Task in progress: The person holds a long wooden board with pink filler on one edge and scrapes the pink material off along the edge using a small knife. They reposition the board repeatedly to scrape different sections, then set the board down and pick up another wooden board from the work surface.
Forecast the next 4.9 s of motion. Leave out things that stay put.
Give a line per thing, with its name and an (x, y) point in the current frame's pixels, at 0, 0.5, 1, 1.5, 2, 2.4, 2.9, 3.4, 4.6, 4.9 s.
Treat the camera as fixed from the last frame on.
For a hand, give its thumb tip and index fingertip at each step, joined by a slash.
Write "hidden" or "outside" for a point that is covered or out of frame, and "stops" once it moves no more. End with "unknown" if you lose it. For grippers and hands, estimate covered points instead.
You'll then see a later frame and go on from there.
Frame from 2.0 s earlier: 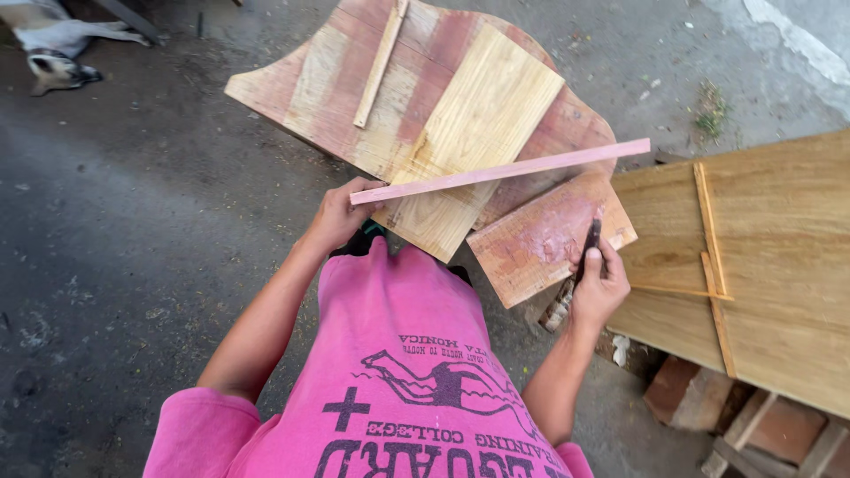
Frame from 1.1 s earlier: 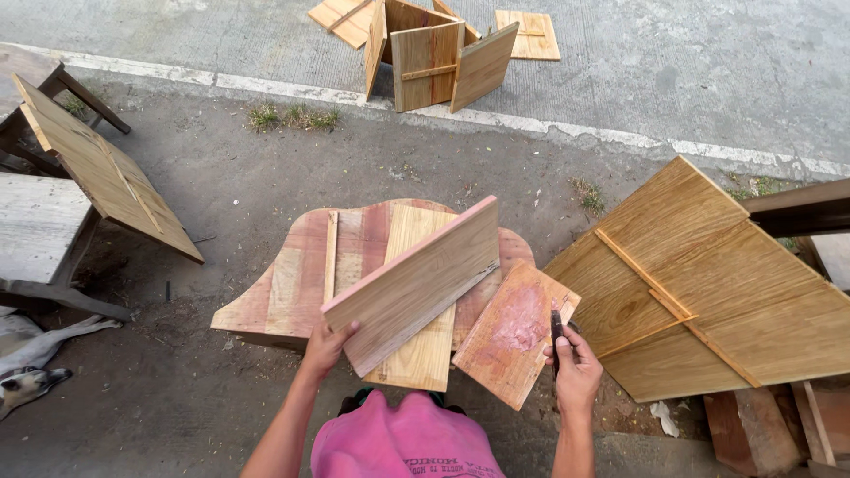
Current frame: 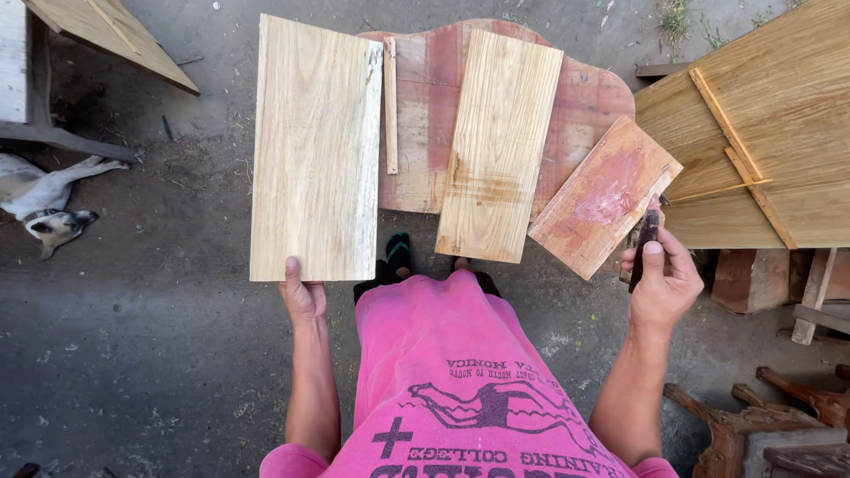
narrow wooden board with brown stain: (499, 146) (499, 146) (499, 146) (499, 146) (499, 146) (499, 146) (512, 145) (550, 148) (520, 172) (521, 174)
small dark-handled knife: (648, 236) (613, 246) (619, 270) (640, 329) (638, 305) (654, 293) (689, 259) (674, 221) (619, 243) (620, 239)
thin wooden stick: (390, 105) (390, 105) (390, 105) (392, 92) (408, 104) (415, 116) stops
left hand: (288, 255)/(282, 235) (307, 236)/(318, 229) (387, 234)/(386, 242) (395, 137)/(394, 143) (436, 176)/(418, 153) (490, 262)/(481, 215) (509, 243)/(527, 217) (507, 270)/(508, 221) (463, 258)/(456, 214) (460, 261)/(456, 219)
right hand: (652, 244)/(658, 229) (618, 253)/(621, 239) (618, 275)/(622, 264) (639, 335)/(643, 325) (635, 312)/(639, 303) (651, 301)/(654, 291) (689, 266)/(687, 258) (671, 236)/(673, 222) (621, 253)/(622, 237) (624, 248)/(622, 232)

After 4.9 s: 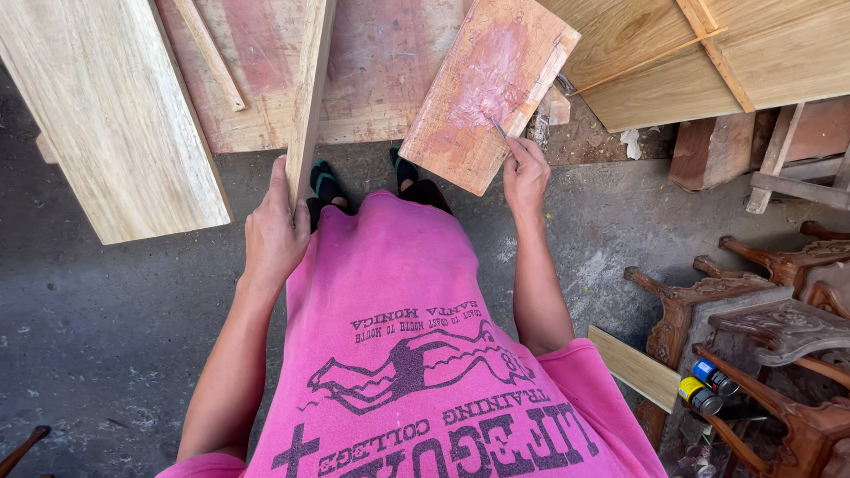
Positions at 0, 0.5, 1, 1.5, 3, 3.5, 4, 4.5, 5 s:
narrow wooden board with brown stain: (311, 86) (311, 78) (305, 72) (323, 59) (319, 94) stops
small dark-handled knife: (507, 141) (493, 139) (469, 118) (426, 98) outside outside outside outside outside
left hand: (300, 203)/(277, 155) (301, 201)/(278, 152) (300, 174)/(272, 121) (314, 172)/(286, 117) (311, 187)/(316, 132) stops
right hand: (512, 151)/(508, 131) (499, 153)/(492, 128) (478, 135)/(472, 114) (430, 116)/(427, 94) (420, 14)/outside (449, 22)/outside (435, 2)/outside outside outside

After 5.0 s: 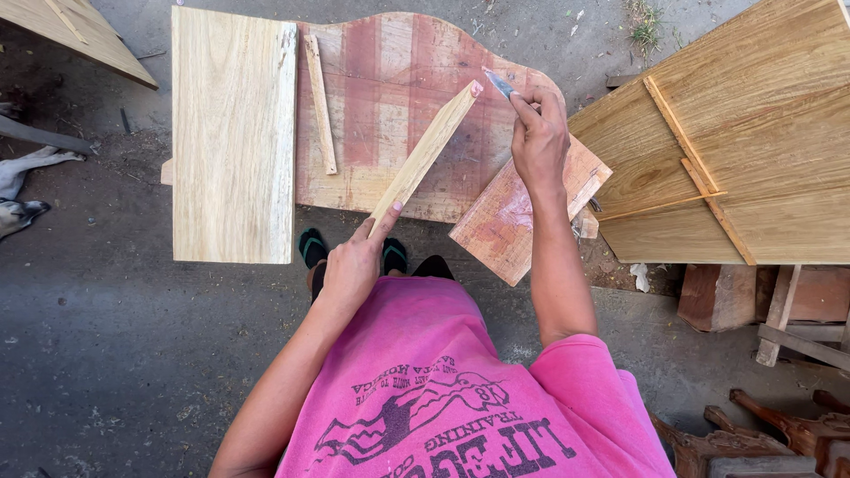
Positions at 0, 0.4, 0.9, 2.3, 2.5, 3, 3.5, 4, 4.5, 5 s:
small dark-handled knife: (509, 93) (495, 104) (497, 104) (487, 165) (465, 154) (466, 182) (485, 170) (474, 177) (477, 171) (489, 148)
left hand: (377, 244)/(395, 202) (371, 253)/(398, 203) (374, 254)/(400, 204) (376, 252)/(407, 208) (376, 254)/(404, 206) (385, 265)/(398, 209) (374, 251)/(398, 209) (372, 254)/(398, 209) (375, 250)/(398, 208) (386, 264)/(401, 211)
right hand: (519, 114)/(513, 94) (510, 129)/(502, 109) (513, 128)/(506, 107) (497, 182)/(496, 168) (468, 175)/(466, 162) (472, 194)/(470, 185) (496, 183)/(496, 168) (486, 188)/(484, 174) (489, 180)/(485, 163) (500, 173)/(495, 153)

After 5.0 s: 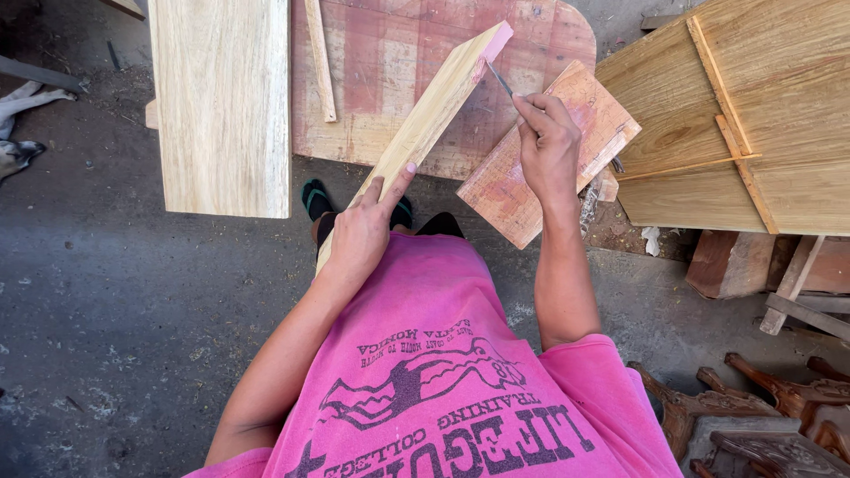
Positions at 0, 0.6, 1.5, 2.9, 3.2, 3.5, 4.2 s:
small dark-handled knife: (510, 93) (515, 88) (480, 127) (505, 90) (500, 78) (479, 106) (470, 144)
left hand: (391, 221)/(408, 164) (394, 224)/(409, 162) (381, 211)/(412, 162) stops
right hand: (521, 123)/(517, 99) (531, 119)/(523, 94) (498, 146)/(489, 127) (516, 115)/(506, 95) (517, 104)/(507, 81) (503, 132)/(486, 109) (485, 172)/(475, 151)

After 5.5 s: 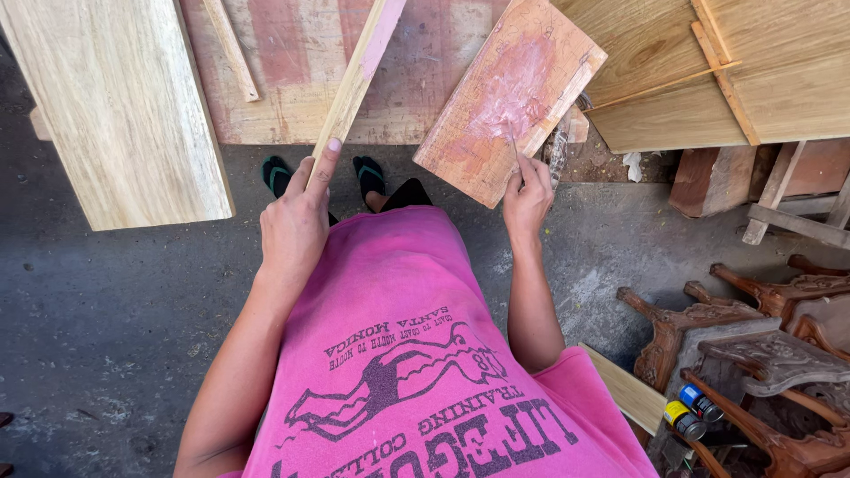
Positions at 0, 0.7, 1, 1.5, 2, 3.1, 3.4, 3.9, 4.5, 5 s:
narrow wooden board with brown stain: (353, 86) (350, 87) (347, 93) (347, 100) (350, 102) (348, 96) (351, 95) (350, 98) (348, 108) (350, 106)
small dark-handled knife: (517, 159) (492, 152) (445, 97) (428, 87) (417, 64) (411, 121) (414, 102) (403, 108) (407, 109) (399, 141)
left hand: (321, 195)/(332, 139) (322, 192)/(322, 136) (326, 185)/(310, 132) (327, 189)/(322, 126) (330, 184)/(324, 125) (324, 184)/(319, 123) (331, 186)/(323, 126) (330, 188)/(324, 128) stops
right hand: (521, 172)/(522, 155) (501, 161)/(498, 143) (457, 120)/(453, 99) (453, 117)/(437, 92) (439, 90)/(424, 66) (431, 149)/(415, 126) (439, 131)/(426, 106) (425, 141)/(413, 118) (436, 144)/(415, 116) (429, 170)/(407, 150)

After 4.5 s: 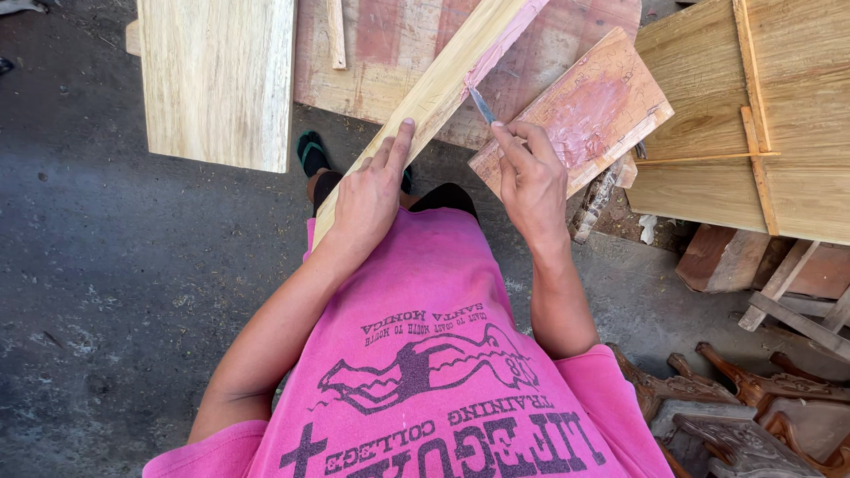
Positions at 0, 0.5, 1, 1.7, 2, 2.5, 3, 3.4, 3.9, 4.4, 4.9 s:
small dark-handled knife: (489, 116) (470, 144) (475, 147) (507, 110) (503, 116) (498, 126) (498, 124) (507, 116) (523, 75) (485, 116) (477, 145)
left hand: (387, 177)/(400, 117) (389, 176)/(400, 118) (381, 174)/(394, 116) (400, 189)/(410, 123) (395, 182)/(408, 122) (392, 180)/(407, 122) (390, 179)/(407, 122) stops
right hand: (505, 155)/(495, 124) (490, 178)/(477, 154) (490, 182)/(482, 159) (522, 145)/(515, 119) (519, 152)/(512, 126) (514, 158)/(504, 135) (512, 157)/(503, 131) (520, 153)/(513, 127) (531, 114)/(528, 85) (503, 151)/(491, 123) (492, 164)/(482, 143)

